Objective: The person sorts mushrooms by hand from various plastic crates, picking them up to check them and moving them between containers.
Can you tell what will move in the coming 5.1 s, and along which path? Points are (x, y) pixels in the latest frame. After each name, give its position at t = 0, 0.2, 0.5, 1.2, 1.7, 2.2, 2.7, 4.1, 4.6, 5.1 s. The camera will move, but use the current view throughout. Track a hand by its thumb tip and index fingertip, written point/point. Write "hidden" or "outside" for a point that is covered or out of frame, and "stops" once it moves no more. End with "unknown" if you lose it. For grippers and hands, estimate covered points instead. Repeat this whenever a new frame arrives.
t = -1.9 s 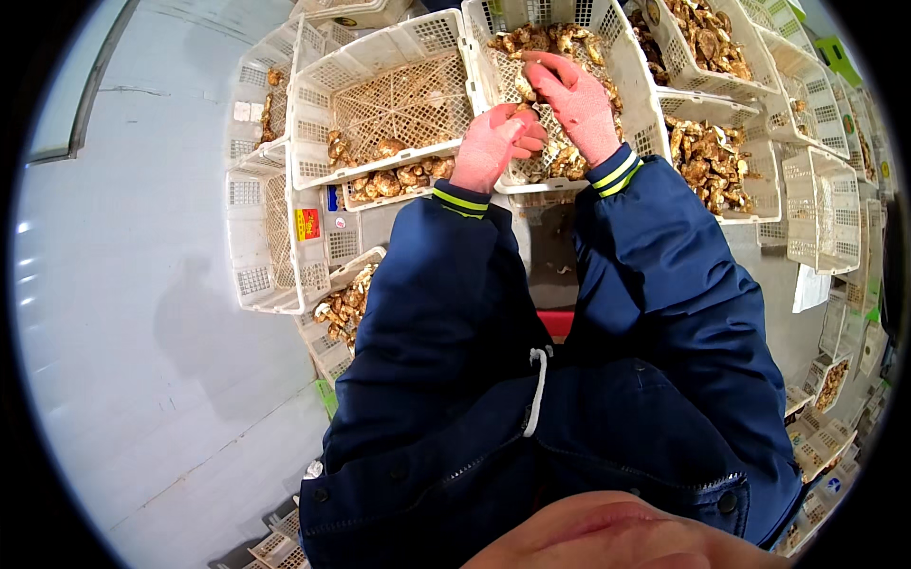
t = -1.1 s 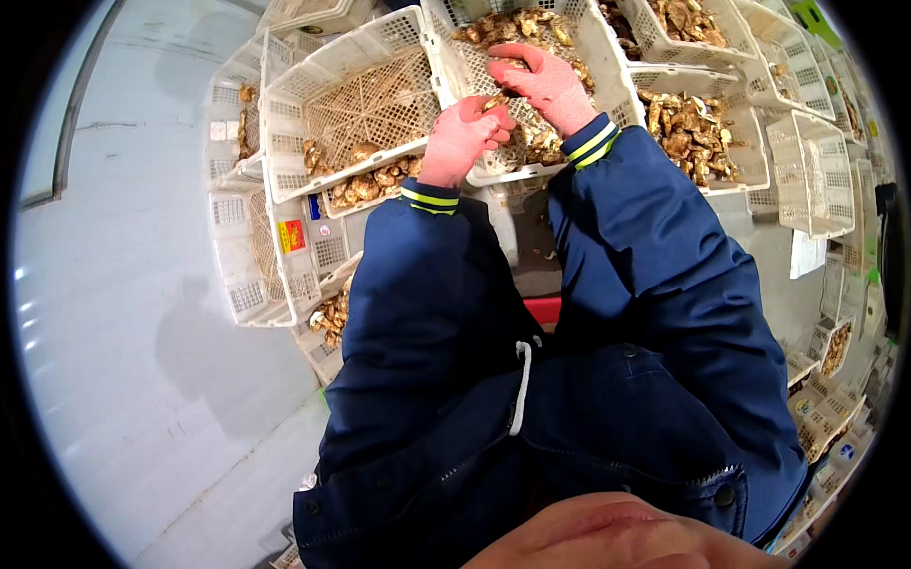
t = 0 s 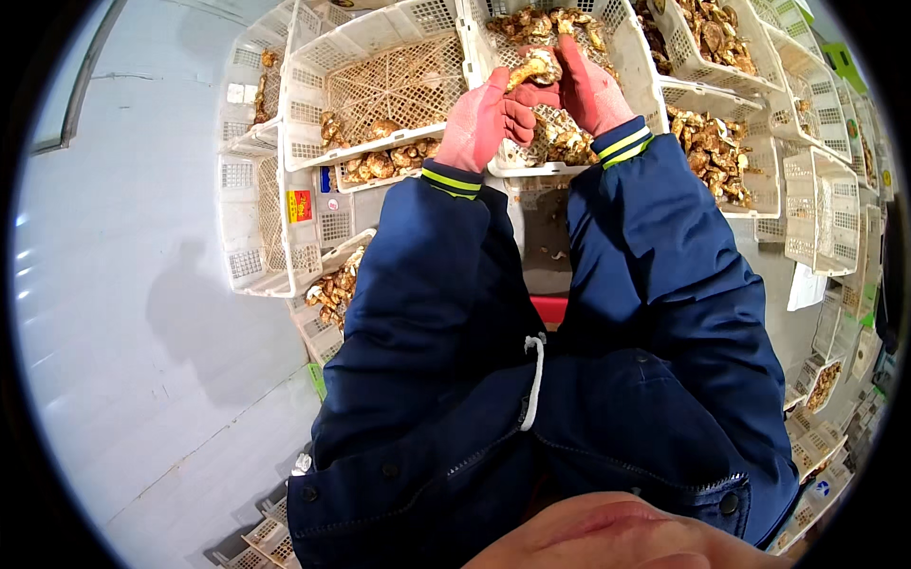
brown-capped mushroom with pale stem: (534, 70) (446, 53) (473, 55) hidden hidden hidden hidden hidden hidden hidden
small round brown mushroom: hidden hidden hidden hidden hidden hidden hidden (714, 162) (512, 48) (359, 178)
left hand: (500, 68)/(531, 100) (430, 87)/(456, 95) (458, 96)/(469, 97) (521, 85)/(532, 86) (512, 92)/(516, 96) (526, 106)/(528, 107) (553, 114)/(555, 109) (544, 113)/(540, 109) (514, 66)/(536, 66) (337, 187)/(354, 165)
right hand: (571, 41)/(533, 56) (605, 37)/(573, 40) (593, 36)/(570, 25) (699, 112)/(693, 105) (592, 91)/(600, 83) (686, 134)/(693, 130) (697, 135)/(698, 129) (721, 159)/(726, 148) (536, 34)/(520, 18) (603, 65)/(607, 60)

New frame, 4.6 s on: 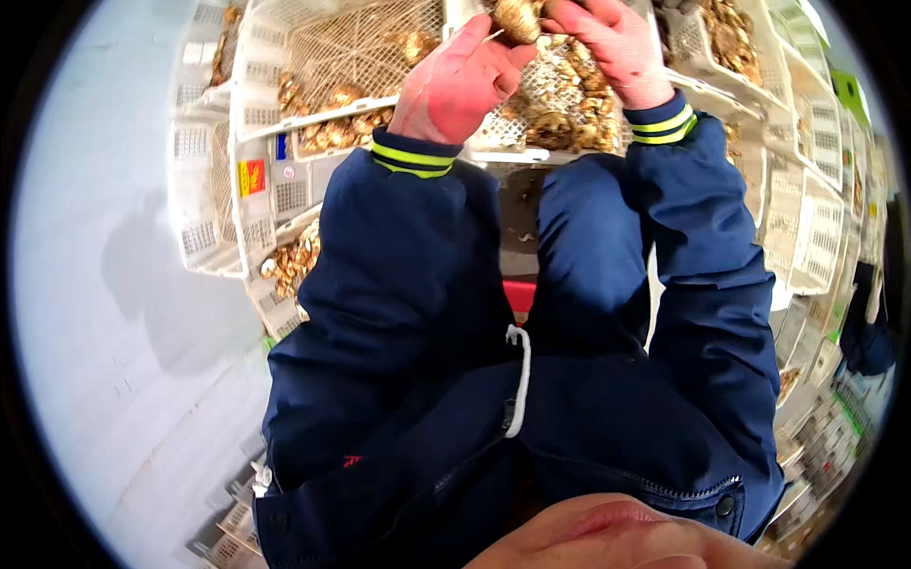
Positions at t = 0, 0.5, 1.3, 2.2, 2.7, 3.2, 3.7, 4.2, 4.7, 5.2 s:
small round brown mushroom: (517, 18) (311, 156) hidden hidden hidden hidden hidden hidden hidden hidden
long-stemmed mushroom with split brown cap: hidden hidden hidden (518, 29) (502, 21) (498, 25) (508, 20) (542, 58) (510, 36) (514, 41)
left hand: (516, 42)/(541, 44) (286, 166)/(306, 140) (338, 284)/(338, 285) (522, 66)/(529, 68) (501, 50)/(471, 29) (490, 44)/(459, 26) (512, 43)/(525, 56) (541, 61)/(562, 81) (532, 75)/(522, 71) (523, 62)/(536, 63)
right hand: (554, 8)/outside (605, 48)/(609, 42) (597, 76)/(614, 63) (576, 36)/(566, 20) (537, 61)/outside (510, 49)/(515, 63) (566, 46)/(561, 34) (569, 29)/(553, 16) (536, 58)/(534, 50) (567, 50)/(564, 49)

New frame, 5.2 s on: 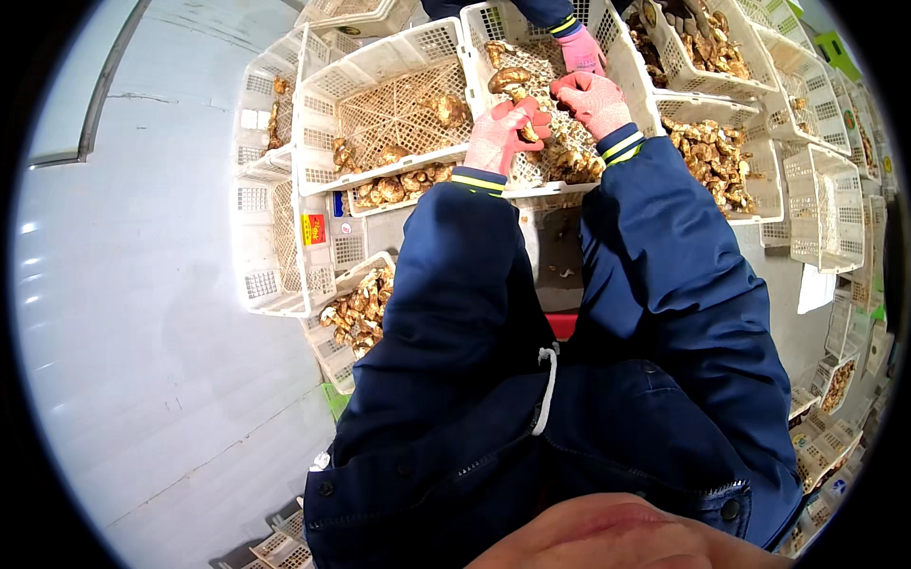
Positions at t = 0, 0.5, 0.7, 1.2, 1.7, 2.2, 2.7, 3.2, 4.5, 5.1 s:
long-stemmed mushroom with split brown cap: (515, 91) (516, 89) (524, 89) (507, 81) (540, 93) (540, 98) (525, 99) (522, 106) (500, 74) (521, 68)
left hand: (524, 106)/(537, 106) (530, 111)/(536, 109) (537, 110)/(544, 106) (527, 113)/(519, 95) (518, 104)/(561, 109) (543, 116)/(552, 127) (523, 103)/(552, 118) (518, 109)/(535, 128) (511, 95)/(503, 84) (541, 97)/(524, 96)
right hand: (557, 89)/(557, 90) (533, 93)/(532, 96) (542, 87)/(544, 84) (565, 75)/(559, 65) (587, 49)/(536, 57) (568, 62)/(541, 70) (545, 68)/(523, 79) (548, 80)/(536, 88) (556, 77)/(549, 52) (552, 86)/(545, 71)

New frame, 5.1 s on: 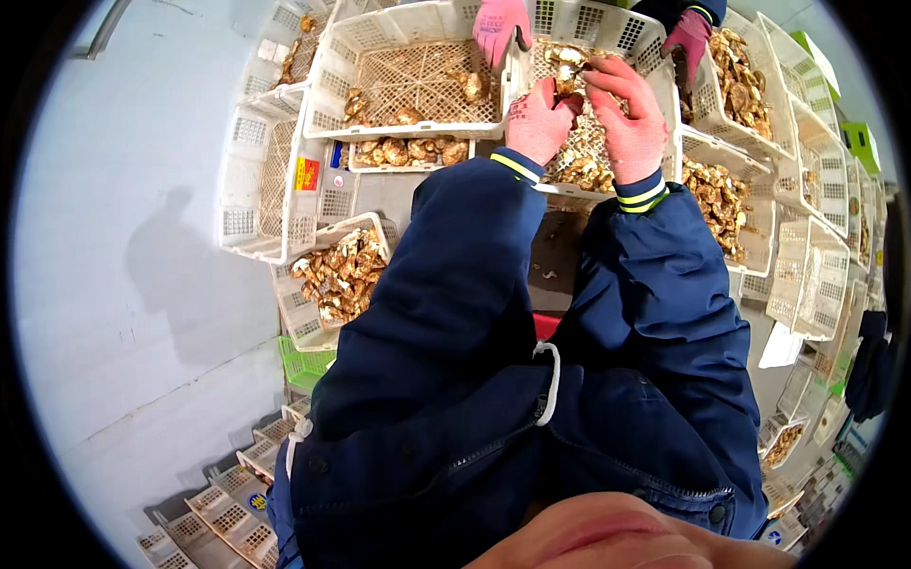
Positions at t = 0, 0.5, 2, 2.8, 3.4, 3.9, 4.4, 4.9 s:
long-stemmed mushroom with split brown cap: (567, 67) (319, 229) hidden hidden hidden hidden hidden hidden
white plastic crate of large mushrooms: hidden hidden hidden (547, 557) (523, 541) (518, 550) (546, 526) (509, 509)
left hand: (576, 100)/(557, 94) (336, 234)/(346, 229) (334, 178)/(340, 170) (518, 281)/(502, 266) (546, 546)/(552, 562) (561, 554)/(570, 564) (568, 492)/(568, 506) (528, 559)/(522, 564)
right hand: (597, 93)/(595, 77) (626, 87)/(615, 83) (694, 269)/(696, 261) (620, 105)/(586, 103) (480, 338)/(465, 337) (508, 355)/(494, 359) (527, 474)/(519, 473) (531, 457)/(523, 458)

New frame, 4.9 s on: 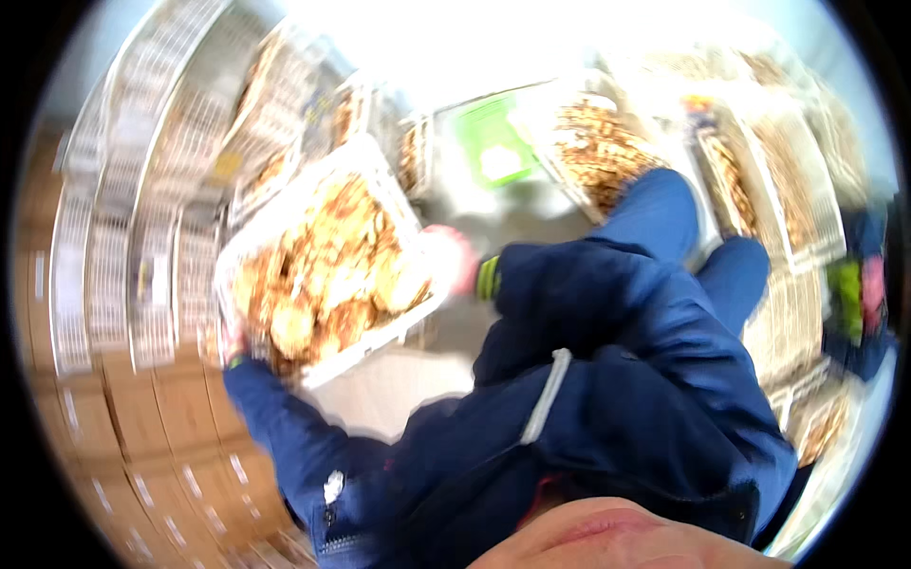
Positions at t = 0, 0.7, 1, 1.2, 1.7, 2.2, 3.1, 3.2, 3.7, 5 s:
white plastic crate of large mushrooms: (333, 265) (508, 175) (771, 176) (808, 227) (719, 269) (786, 256) (795, 272) stops
left hand: (260, 312)/(253, 309) (324, 191)/(328, 189) (539, 4)/(552, 13) (692, 20)/(696, 36) (731, 131)/(722, 152) (714, 248)/(708, 268) (777, 80)/(789, 104) (784, 89)/(793, 114) (786, 94)/(795, 120) (788, 139)/(786, 152)
right hand: (420, 264)/(416, 255) (635, 169)/(634, 181) (846, 246)/(832, 253) (871, 331)/(862, 325) (828, 353)/(814, 374) (870, 241)/(865, 248) (807, 239)/(812, 248) (795, 240)/(802, 249) (762, 253)/(784, 215) (794, 258)/(803, 264)

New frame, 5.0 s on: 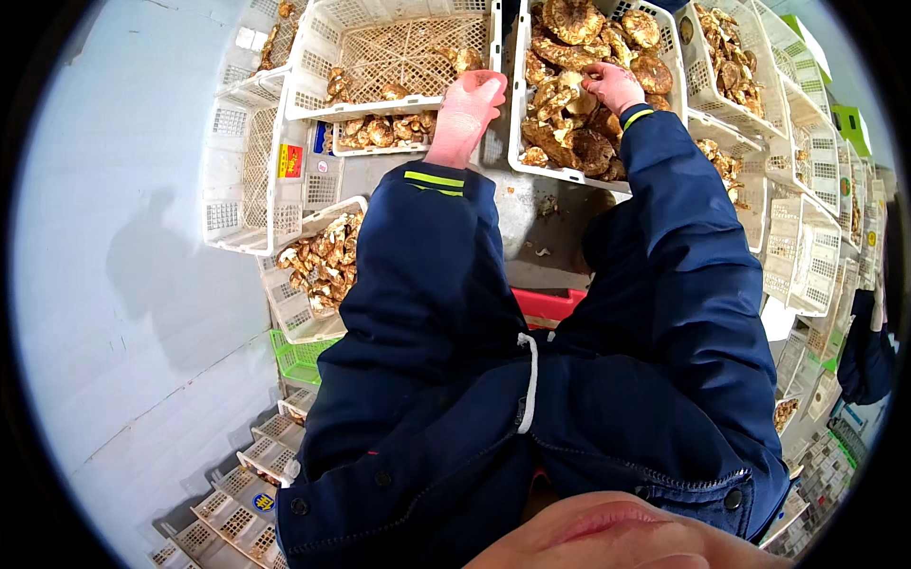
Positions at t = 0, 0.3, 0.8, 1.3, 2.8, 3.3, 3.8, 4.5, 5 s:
large flat dark-capped mushroom: (558, 95) (551, 78) (516, 81) (527, 94) (450, 92) hidden hidden hidden hidden
large mushroom with pale gills: hidden hidden hidden hidden (558, 98) hidden hidden (557, 94) (553, 33)
left hand: (497, 79)/(501, 79) (561, 110)/(522, 72) (514, 82)/(523, 90) (538, 100)/(552, 109) (417, 77)/(422, 69) (463, 44)/(463, 35) (497, 60)/(495, 58) (488, 63)/(492, 58) (553, 75)/(549, 67)
right hand: (584, 83)/(587, 68) (587, 60)/(587, 41) (592, 53)/(581, 40) (548, 68)/(538, 46) (647, 75)/(652, 62) (555, 119)/(562, 98) (545, 122)/(554, 115) (562, 122)/(559, 118) (577, 91)/(561, 74)

